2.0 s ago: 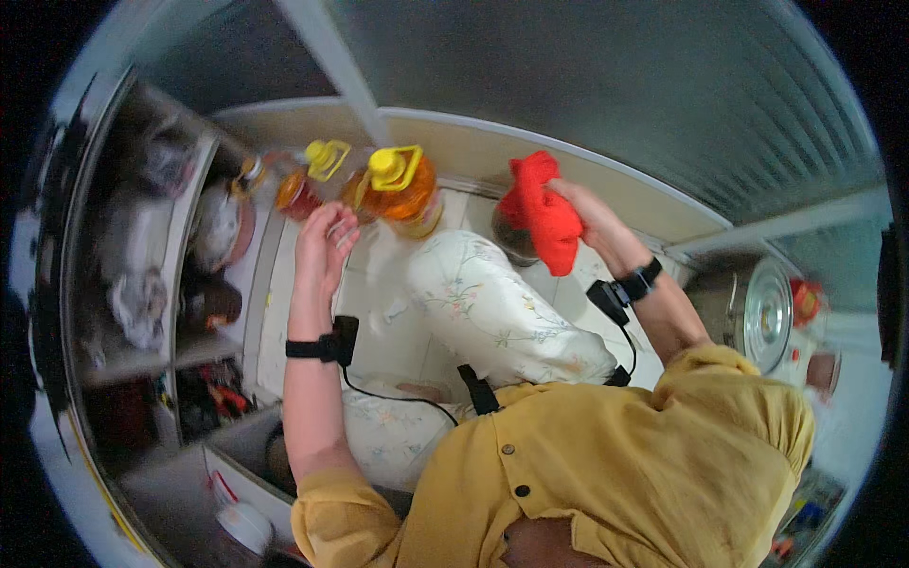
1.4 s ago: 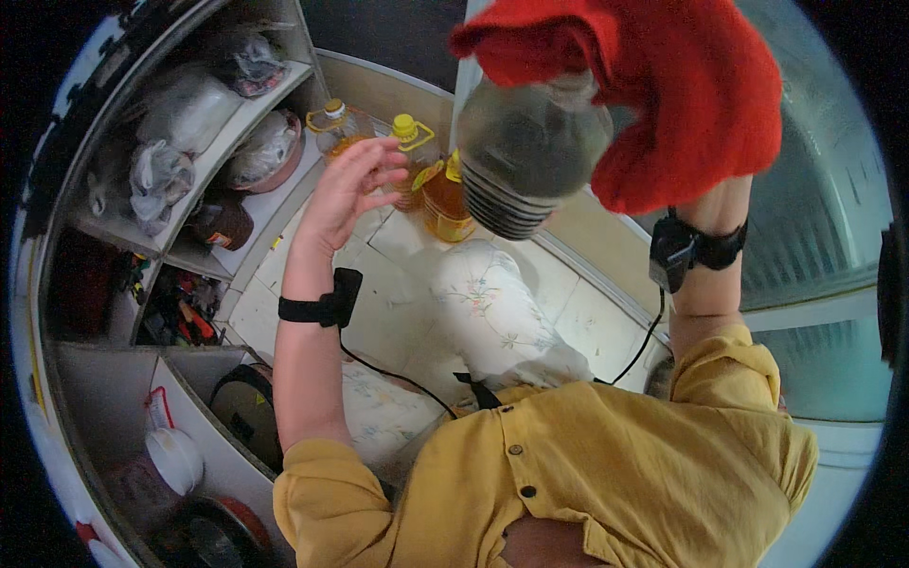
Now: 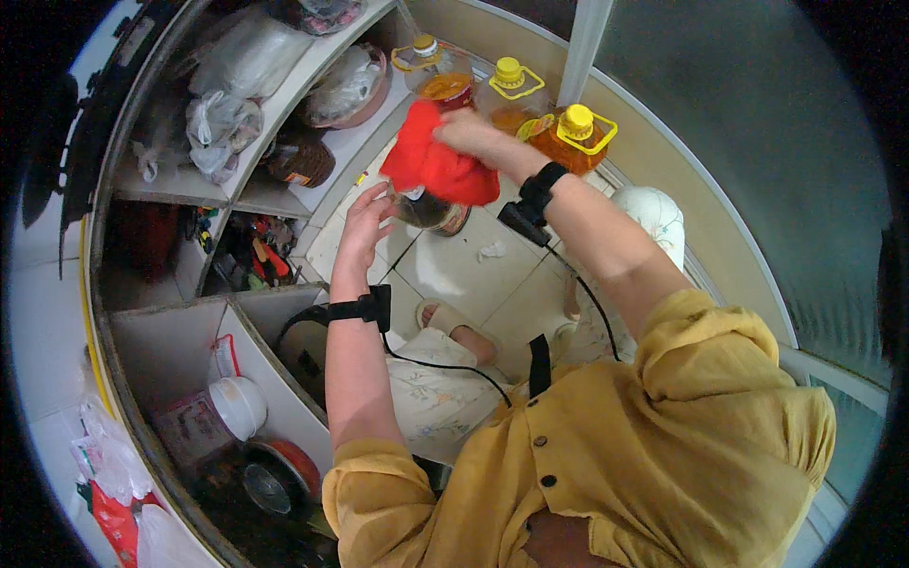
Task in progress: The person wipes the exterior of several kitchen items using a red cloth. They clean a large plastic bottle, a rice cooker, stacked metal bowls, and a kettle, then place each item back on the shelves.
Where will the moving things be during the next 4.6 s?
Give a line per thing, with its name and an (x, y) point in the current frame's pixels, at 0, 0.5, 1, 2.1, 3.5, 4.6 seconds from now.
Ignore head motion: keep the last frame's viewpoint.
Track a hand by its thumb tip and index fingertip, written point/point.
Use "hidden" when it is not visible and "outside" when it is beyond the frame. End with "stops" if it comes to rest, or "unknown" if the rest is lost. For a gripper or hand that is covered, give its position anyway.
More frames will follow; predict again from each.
red cloth: (433, 159) (422, 179) (394, 152) (456, 229) (398, 162) (418, 176)
dark plastic bottle with red cap: (430, 210) (424, 196) (441, 186) (447, 191) (473, 195) (454, 208)
left hand: (388, 197)/(386, 186) (408, 187)/(396, 174) (409, 189)/(392, 170) (408, 202)/(389, 182) (408, 205)/(387, 188) (400, 187)/(386, 186)
right hand: (434, 133)/(436, 134) (434, 176)/(432, 166) (419, 176)/(416, 167) (457, 227)/(456, 227) (420, 186)/(421, 179) (435, 196)/(433, 180)

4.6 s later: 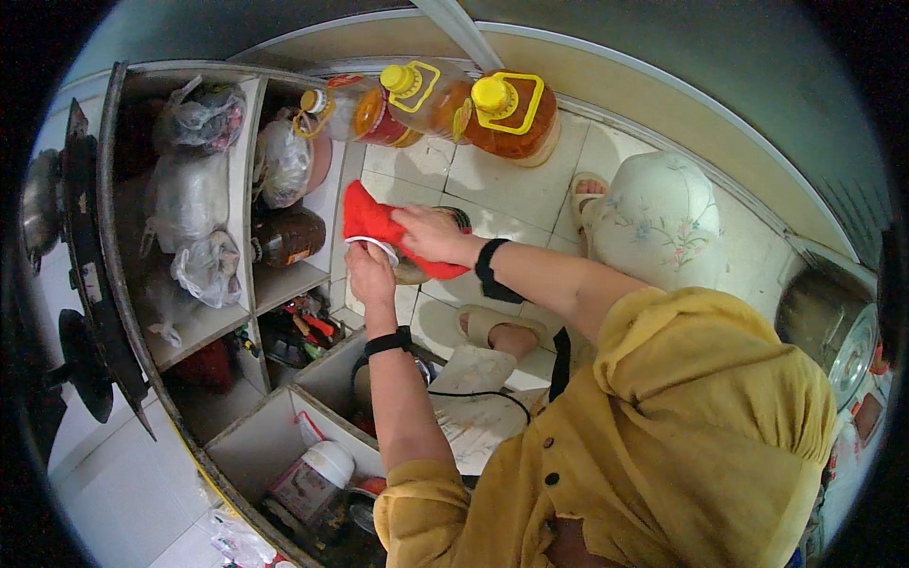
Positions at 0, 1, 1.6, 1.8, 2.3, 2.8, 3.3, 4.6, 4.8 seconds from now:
red cloth: (381, 224) (374, 239) (376, 208) (337, 199) (349, 194) (433, 173) (452, 234) (384, 204) (404, 197)
dark plastic bottle with red cap: (419, 248) (428, 270) (428, 270) (412, 259) (416, 259) (412, 248) (403, 248) (397, 261) (400, 252)
left hand: (372, 241)/(362, 242) (325, 249)/(318, 236) (277, 267)/(284, 247) (376, 258)/(349, 235) (391, 256)/(371, 239) (387, 248)/(373, 242) (386, 255)/(366, 247) (378, 237)/(354, 232) (381, 246)/(346, 233)
right hand: (405, 235)/(397, 218) (374, 216)/(361, 203) (379, 201)/(365, 171) (379, 218)/(348, 203) (389, 225)/(363, 203) (454, 195)/(443, 170) (450, 243)/(447, 228) (412, 244)/(384, 216) (441, 232)/(412, 205)

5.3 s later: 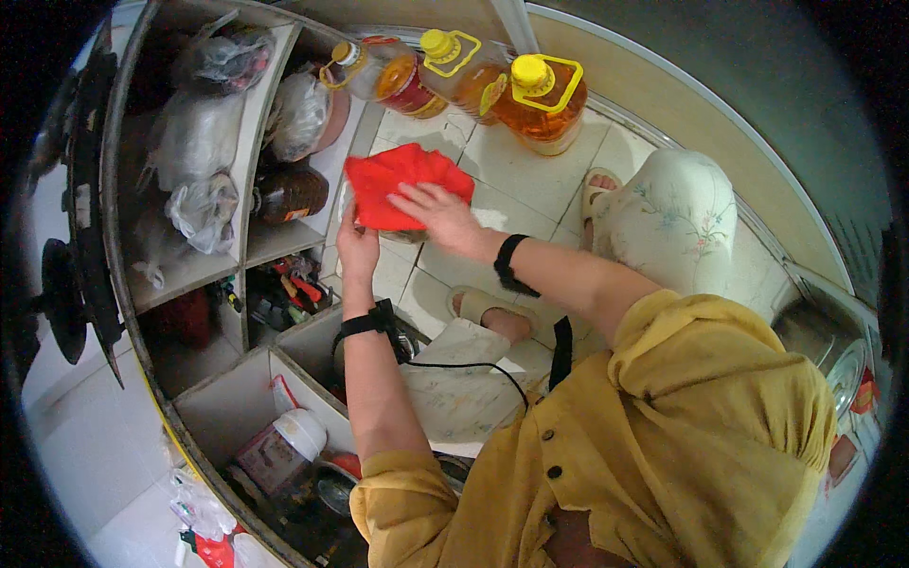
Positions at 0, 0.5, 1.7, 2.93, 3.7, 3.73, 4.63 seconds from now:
red cloth: (398, 182) (449, 200) (339, 223) (375, 264) (400, 201) (419, 194) (431, 184)
dark plastic bottle with red cap: (401, 231) (402, 203) (419, 207) (403, 203) (405, 223) (405, 223) (403, 204)
left hand: (375, 214)/(357, 192) (380, 207)/(364, 185) (344, 253)/(344, 234) (347, 271)/(353, 255) (350, 236)/(347, 227) (356, 231)/(348, 221) (390, 204)/(364, 191)
right hand: (432, 223)/(397, 195) (445, 232)/(445, 206) (369, 289)/(350, 252) (411, 224)/(391, 189) (435, 208)/(413, 175) (446, 203)/(429, 171) (438, 186)/(435, 150)

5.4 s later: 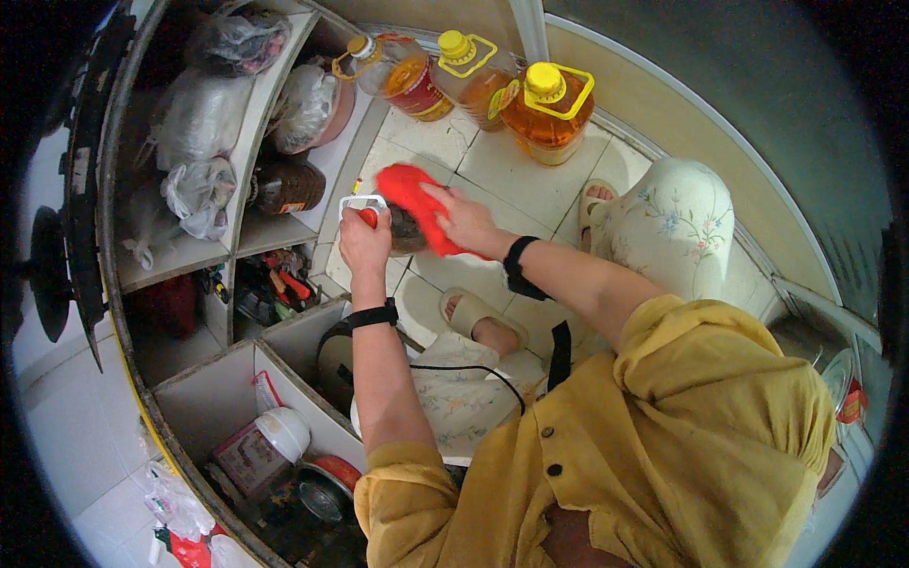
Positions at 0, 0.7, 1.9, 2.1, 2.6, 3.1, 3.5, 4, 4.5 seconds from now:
red cloth: (416, 203) (454, 226) (431, 238) (408, 197) (433, 257) (385, 186) (420, 184) (388, 187) (358, 190)
dark plastic bottle with red cap: (401, 224) (403, 215) (398, 211) (382, 216) (403, 206) (394, 206) (387, 207) (435, 193) (423, 201)
left hand: (386, 212)/(357, 215) (387, 213)/(360, 209) (379, 219)/(359, 199) (376, 211)/(350, 196) (375, 207)/(348, 194) (380, 209)/(353, 192) (375, 209)/(350, 194) (380, 208)/(354, 193) (379, 217)/(358, 196)
right hand: (440, 219)/(428, 189) (451, 221)/(450, 201) (430, 222)/(430, 213) (417, 205)/(414, 175) (433, 242)/(418, 242) (394, 184)/(383, 161) (433, 219)/(426, 181) (403, 220)/(391, 189) (391, 214)/(377, 184)

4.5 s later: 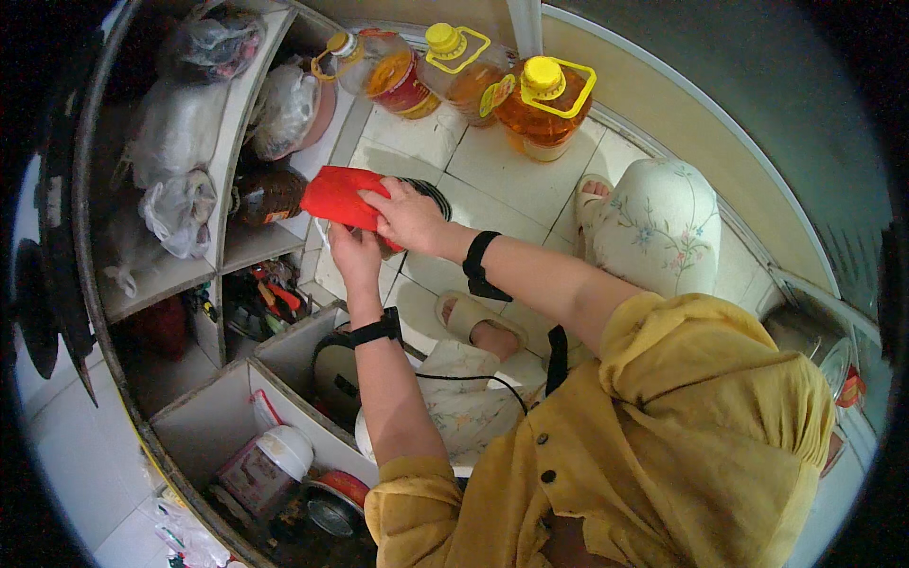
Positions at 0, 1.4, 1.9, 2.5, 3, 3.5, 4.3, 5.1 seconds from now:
red cloth: (345, 197) (425, 205) (360, 208) (293, 269) (348, 258) (374, 271) (334, 251) (370, 273)
dark plastic bottle with red cap: (415, 206) (379, 214) (415, 209) (398, 211) (388, 211) (391, 212) (387, 210) (400, 219)
left hand: (369, 224)/(345, 203) (369, 226)/(329, 200) (351, 224)/(338, 204) (290, 282)/(273, 274) (363, 245)/(359, 238) (382, 261)/(385, 251) (327, 250)/(335, 237) (368, 260)/(377, 249)
right hand: (382, 221)/(365, 190) (418, 192)/(427, 188) (373, 245)/(368, 218) (353, 267)/(333, 238) (402, 251)/(377, 211) (405, 250)/(378, 212) (405, 248)/(377, 212) (379, 289)/(363, 243)

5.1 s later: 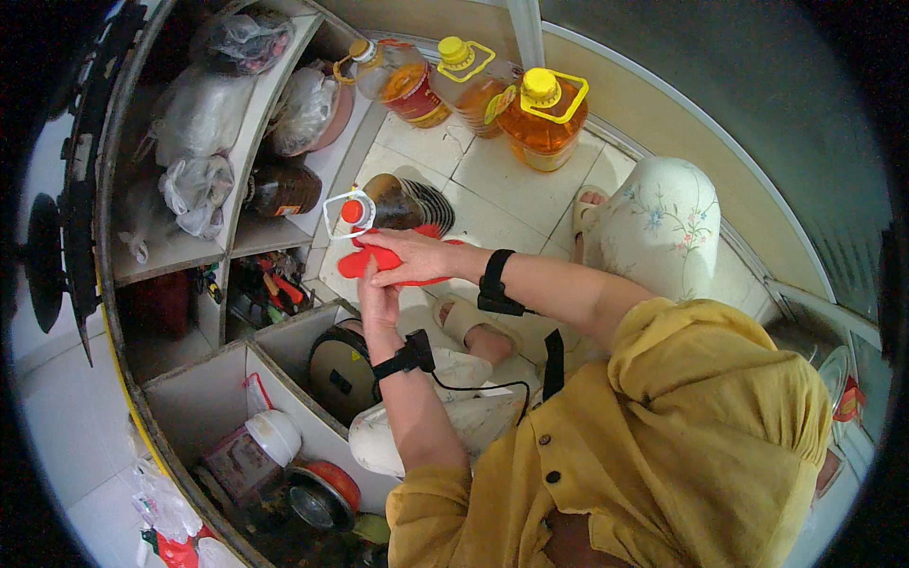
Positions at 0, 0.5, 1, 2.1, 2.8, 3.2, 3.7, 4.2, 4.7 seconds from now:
red cloth: (372, 264) (325, 210) (449, 213) (433, 204) (429, 172) (397, 175) (449, 211) (433, 226) (381, 211)
dark plastic bottle with red cap: (398, 207) (398, 207) (395, 211) (401, 207) (429, 202) (433, 209) (416, 205) (387, 228) (400, 225)
left hand: (371, 252)/(381, 245) (307, 235)/(312, 223) (378, 210)/(345, 195) (371, 216)/(347, 203) (403, 242)/(391, 217) (405, 250)/(399, 223) (389, 234)/(369, 217) (353, 237)/(326, 247) (352, 241)/(333, 228)
right hand: (380, 278)/(368, 235) (353, 239)/(324, 210) (448, 213)/(441, 191) (430, 216)/(428, 197) (433, 181)/(424, 168) (418, 180)/(403, 174) (435, 221)/(434, 205) (424, 243)/(422, 224) (398, 245)/(391, 220)

